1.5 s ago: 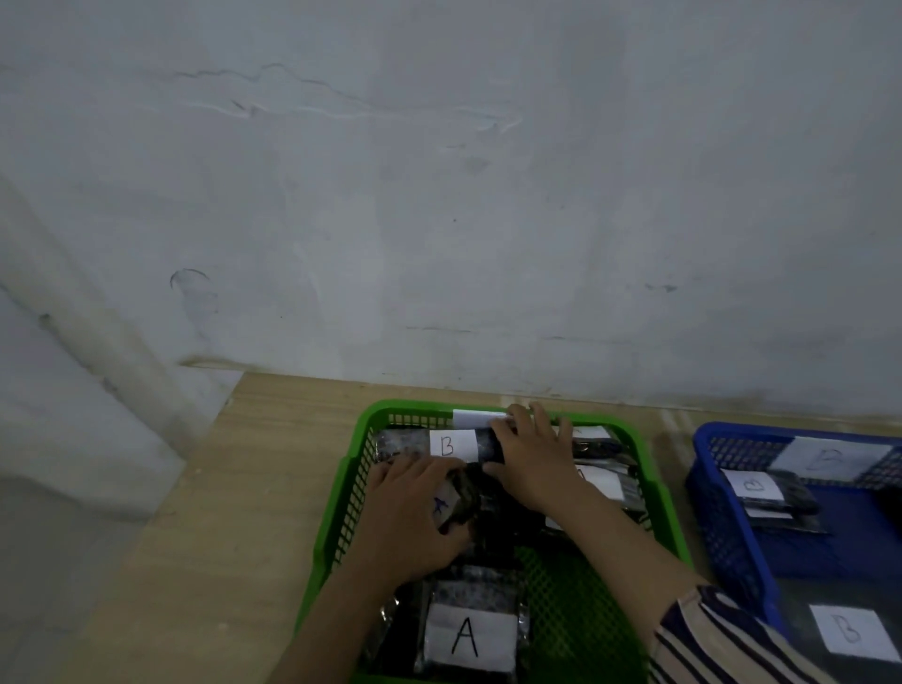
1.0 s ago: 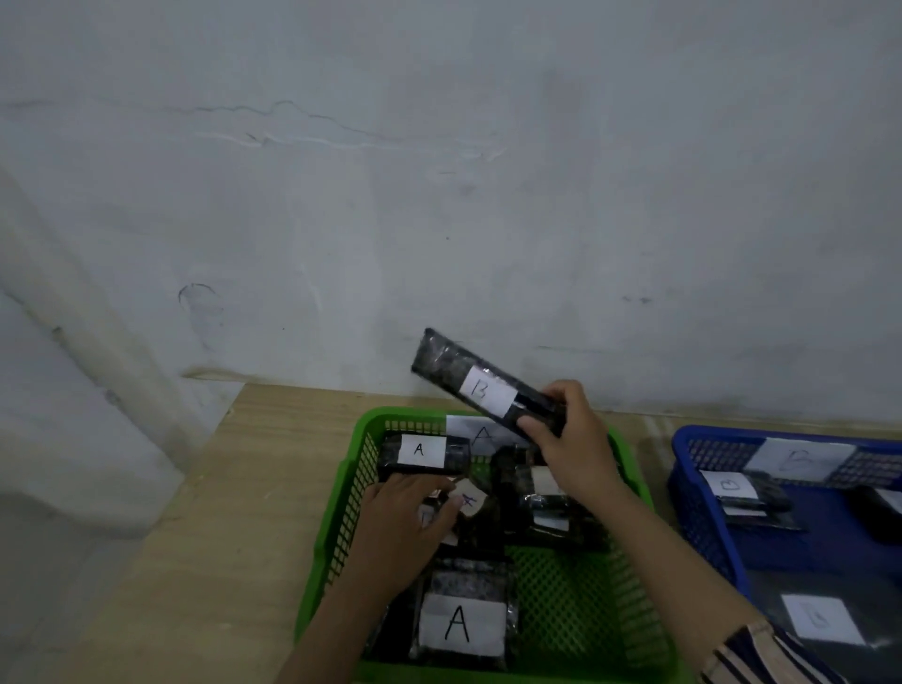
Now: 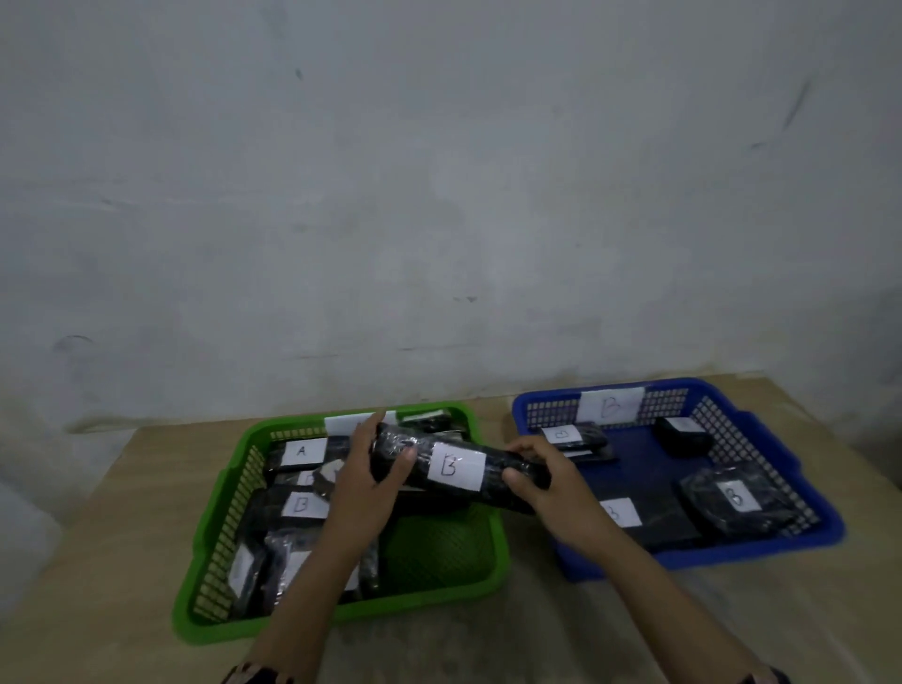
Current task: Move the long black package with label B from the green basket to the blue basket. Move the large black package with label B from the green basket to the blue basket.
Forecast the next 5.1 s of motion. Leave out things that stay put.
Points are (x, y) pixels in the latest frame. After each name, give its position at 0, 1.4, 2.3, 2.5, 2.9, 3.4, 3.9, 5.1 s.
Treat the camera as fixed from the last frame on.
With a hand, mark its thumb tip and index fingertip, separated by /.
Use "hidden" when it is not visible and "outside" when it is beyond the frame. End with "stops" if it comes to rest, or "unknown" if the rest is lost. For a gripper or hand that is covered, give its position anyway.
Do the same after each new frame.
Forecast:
long black package labeled B: (459, 467) (600, 457) (599, 472) stops
large black package labeled B: hidden hidden hidden hidden hidden hidden (326, 575) (454, 502)
wide black package labeled A: (307, 568) (307, 568) (307, 568) (307, 568) (307, 568) (320, 564) (243, 525) (337, 568)
left hand: (412, 445)/(388, 404) (554, 456)/(533, 425) (548, 452)/(520, 440) (461, 481)/(446, 460) (328, 540)/(309, 538) (312, 563)/(303, 534) (219, 522)/(209, 503) (314, 584)/(322, 540)
right hand: (502, 468)/(502, 452) (639, 434)/(641, 421) (590, 469)/(590, 440) (539, 463)/(537, 443) (407, 520)/(399, 510) (360, 537)/(365, 512) (343, 546)/(355, 534) (491, 480)/(485, 459)

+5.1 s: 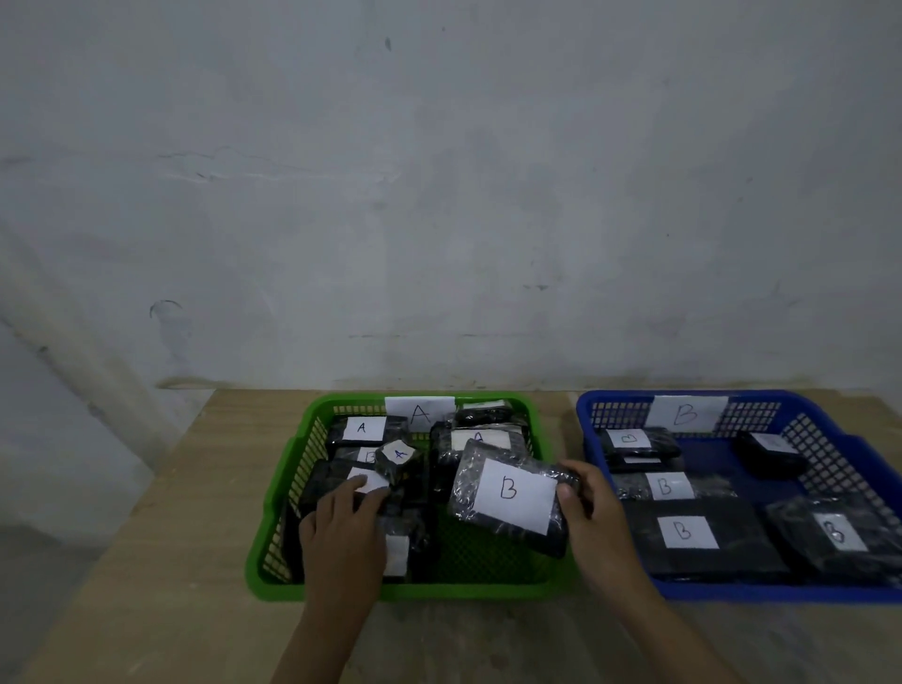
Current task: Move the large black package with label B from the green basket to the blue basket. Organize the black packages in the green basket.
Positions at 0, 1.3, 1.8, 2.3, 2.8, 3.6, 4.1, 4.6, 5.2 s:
large black package labeled B: (513, 496) (707, 511) (667, 538) (691, 539) stops
wide black package labeled A: (395, 547) (374, 549) (374, 549) (374, 549) (374, 549) (374, 548) (441, 512) (488, 525) (497, 553)
left hand: (373, 559)/(383, 518) (695, 506)/(645, 455) (704, 519)/(648, 461) (533, 503)/(522, 468) (307, 519)/(313, 499) (316, 530)/(322, 490) (366, 521)/(366, 512) (387, 594)/(398, 544) (457, 590)/(456, 557)
right hand: (558, 482)/(553, 459) (759, 492)/(760, 463) (701, 527)/(701, 496) (614, 501)/(614, 484) (418, 517)/(420, 496) (366, 533)/(399, 488) (444, 504)/(454, 478) (497, 503)/(497, 480) (537, 560)/(519, 505)

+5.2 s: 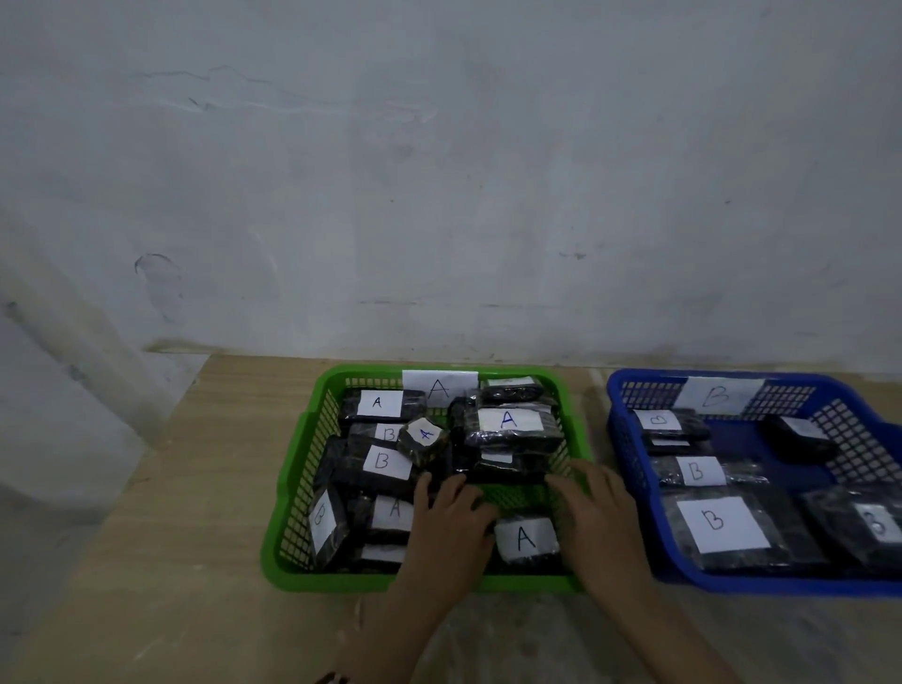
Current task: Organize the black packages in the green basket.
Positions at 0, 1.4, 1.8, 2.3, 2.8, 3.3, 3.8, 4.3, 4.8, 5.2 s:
wide black package labeled A: (527, 539) (440, 438) (443, 454) (449, 450) (451, 451) (442, 442) (436, 451) (461, 462) (527, 504) (541, 503)
black package with blue letter A: (510, 423) (527, 467) (511, 536) (504, 550) stops
slim black package with blue letter A: hidden (525, 413) (525, 413) (525, 413) (520, 416) (527, 414) (516, 496) (523, 500) stops
left hand: (487, 577)/(486, 543) (423, 439)/(410, 413) (419, 445)/(416, 422) (424, 441)/(428, 417) (428, 443)/(432, 419) (417, 434)/(420, 412) (410, 445)/(408, 420) (439, 450)/(441, 427) (513, 468)/(512, 450) (530, 482)/(520, 480)
right hand: (570, 547)/(552, 490) (539, 478)/(533, 451) (530, 548)/(526, 522) (538, 472)/(521, 450) (528, 410)/(539, 386) (560, 391)/(543, 391) (545, 476)/(535, 463) (561, 526)/(541, 469) (577, 457)/(558, 426) (571, 457)/(555, 428)

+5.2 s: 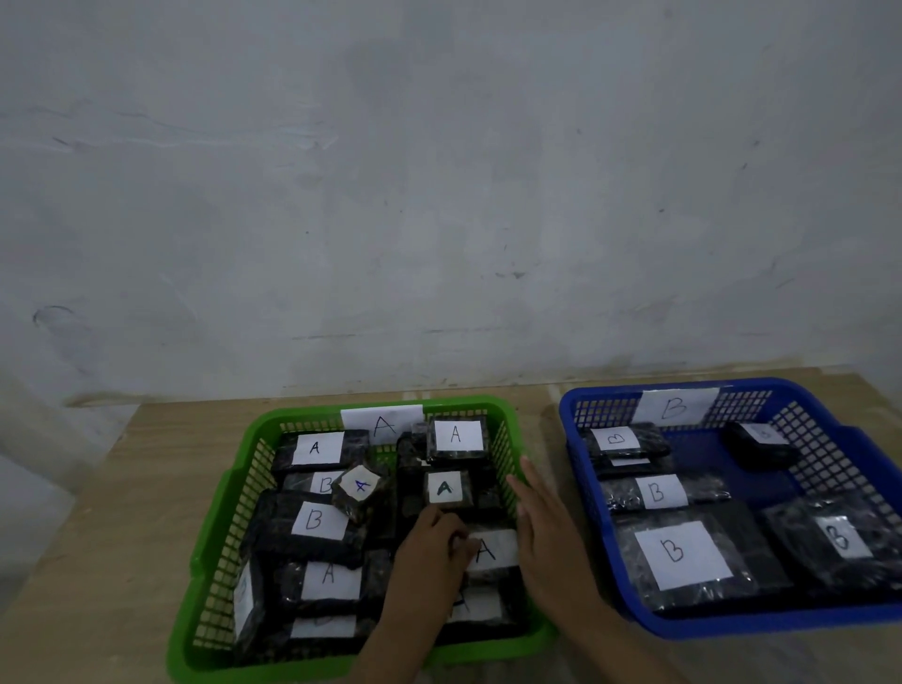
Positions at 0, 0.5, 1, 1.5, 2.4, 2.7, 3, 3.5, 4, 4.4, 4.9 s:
wide black package labeled A: (489, 550) (484, 568) (493, 593) (490, 594) stops
tiny black package labeled A: (359, 487) (359, 487) (359, 487) (359, 487) (360, 505) (375, 531) (449, 524) (494, 531) (488, 516) stops
black package with green letter A: (447, 488) (447, 488) (447, 488) (447, 488) (447, 488) (447, 488) (447, 488) (447, 488) (441, 492) (436, 495) (449, 510)
left hand: (477, 527)/(468, 524) (469, 551)/(474, 522) (495, 566)/(485, 527) (310, 543)/(312, 526) (366, 505)/(350, 472) (378, 519)/(372, 496) (441, 507)/(443, 480) (480, 509)/(492, 485) (455, 499)/(454, 448) (426, 516)/(437, 467) (443, 506)/(453, 470)
right hand: (515, 500)/(502, 464) (518, 499)/(506, 463) (520, 524)/(511, 465) (413, 532)/(424, 478) (379, 524)/(357, 504) (483, 490)/(468, 468) (516, 501)/(507, 465) (516, 493)/(510, 457) (514, 494)/(508, 459) (514, 494)/(509, 461) (501, 492)/(510, 461)

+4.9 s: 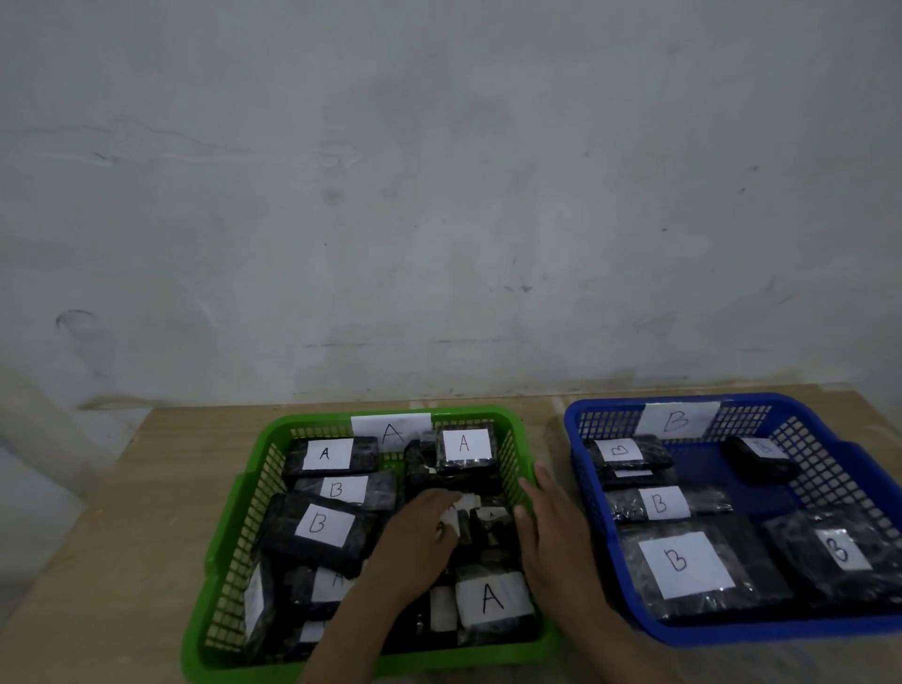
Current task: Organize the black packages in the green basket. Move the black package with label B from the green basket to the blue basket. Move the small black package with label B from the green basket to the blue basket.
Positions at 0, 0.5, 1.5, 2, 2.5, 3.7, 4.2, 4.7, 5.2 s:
medium black package labeled B: (320, 526) (326, 524) (343, 527) (463, 529) (641, 519) (742, 446) (762, 501) stops
left hand: (451, 512)/(461, 477) (288, 543)/(302, 530) (282, 582)/(266, 524) (434, 530)/(416, 472) (646, 521)/(631, 488) (738, 441)/(746, 417) (752, 469)/(749, 452) (753, 471)/(752, 469) (645, 473)/(633, 472)
right hand: (509, 498)/(516, 469) (435, 540)/(434, 486) (345, 524)/(341, 508) (496, 534)/(507, 494) (694, 527)/(710, 485) (835, 447)/(828, 416) (868, 474)/(853, 457) (879, 476)/(856, 454) (748, 487)/(726, 454)

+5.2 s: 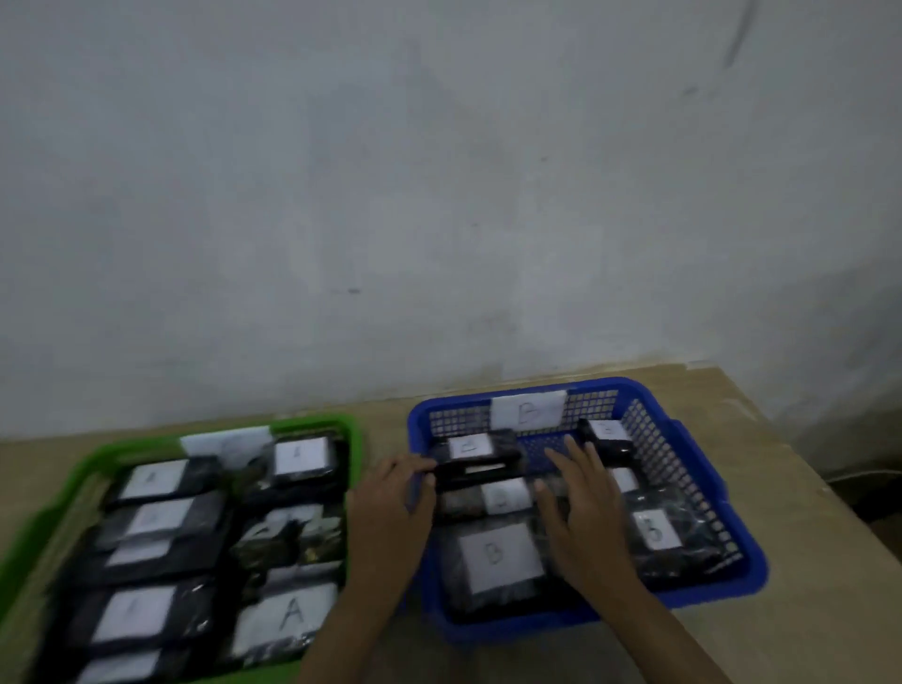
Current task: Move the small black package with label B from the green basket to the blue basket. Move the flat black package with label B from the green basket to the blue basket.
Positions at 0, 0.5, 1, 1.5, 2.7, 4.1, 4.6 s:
small black package labeled B: outside outside outside (19, 638) (548, 483) (608, 482) (608, 482)
left hand: (433, 472)/(436, 471) (106, 606)/(126, 585) outside/(2, 623) outside/(4, 550) (520, 476)/(524, 458) (493, 472)/(496, 464) (271, 516)/(280, 508)
right hand: (534, 478)/(541, 443) (176, 620)/(236, 539) outside/(61, 603) (107, 597)/(100, 566) (651, 484)/(666, 471) (631, 483)/(655, 458) (351, 527)/(382, 481)

